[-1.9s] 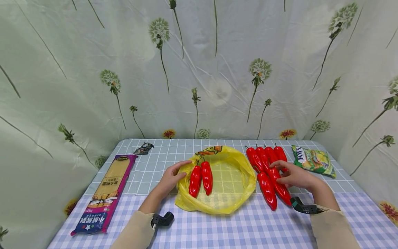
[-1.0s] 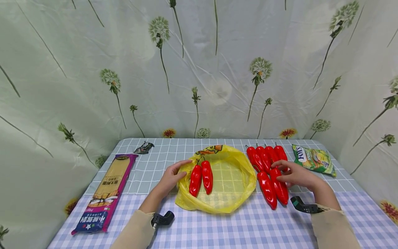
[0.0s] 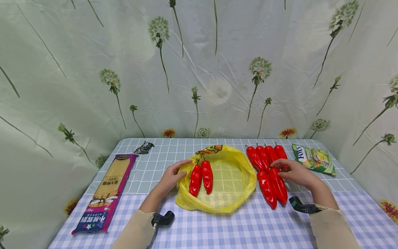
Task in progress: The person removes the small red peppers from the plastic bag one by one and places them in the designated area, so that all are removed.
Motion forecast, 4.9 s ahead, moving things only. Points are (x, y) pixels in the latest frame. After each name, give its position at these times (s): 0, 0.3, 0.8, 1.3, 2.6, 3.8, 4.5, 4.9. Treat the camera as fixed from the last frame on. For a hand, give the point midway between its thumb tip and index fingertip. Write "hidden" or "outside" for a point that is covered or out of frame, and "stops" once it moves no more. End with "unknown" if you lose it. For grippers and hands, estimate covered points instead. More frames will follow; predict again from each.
right hand: (273, 173) (272, 168) (262, 160) (243, 162) (209, 171) (202, 173) (203, 176) (205, 179)

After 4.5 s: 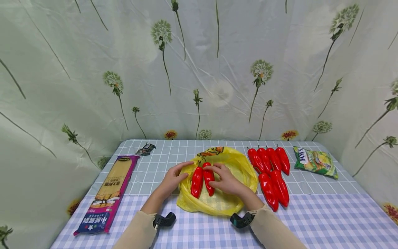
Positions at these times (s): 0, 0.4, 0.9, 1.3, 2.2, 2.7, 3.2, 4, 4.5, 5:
small red pepper: (209, 179) (211, 180) (214, 180) (218, 180) (222, 180) (231, 179) (243, 173) (264, 169) (276, 172) (286, 176)
right hand: (204, 177) (206, 181) (209, 182) (212, 183) (218, 179) (228, 176) (241, 170) (263, 164) (275, 166) (284, 169)

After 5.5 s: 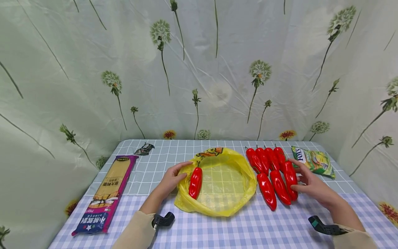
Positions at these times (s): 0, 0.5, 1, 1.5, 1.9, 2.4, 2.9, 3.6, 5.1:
right hand: (288, 173) (287, 179) (286, 179) (288, 180) (288, 177) (282, 165) (260, 160) (239, 162) (198, 174)

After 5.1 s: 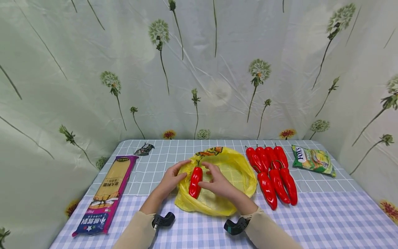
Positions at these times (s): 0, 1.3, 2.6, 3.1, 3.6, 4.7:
small red pepper: (196, 183) (196, 181) (201, 186) (204, 186) (209, 185) (235, 175)
right hand: (198, 174) (192, 178) (194, 183) (197, 181) (200, 183) (229, 172)

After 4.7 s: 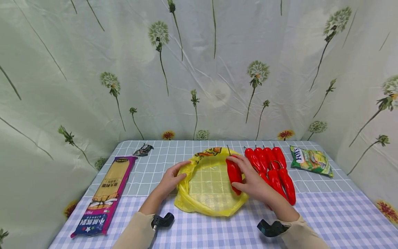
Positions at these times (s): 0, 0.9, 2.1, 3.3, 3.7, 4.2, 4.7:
small red pepper: (234, 175) (259, 169) (285, 169) (297, 177) (297, 180) (298, 184) hidden
right hand: (228, 172) (255, 161) (280, 155) (290, 164) (291, 166) (292, 170) unknown

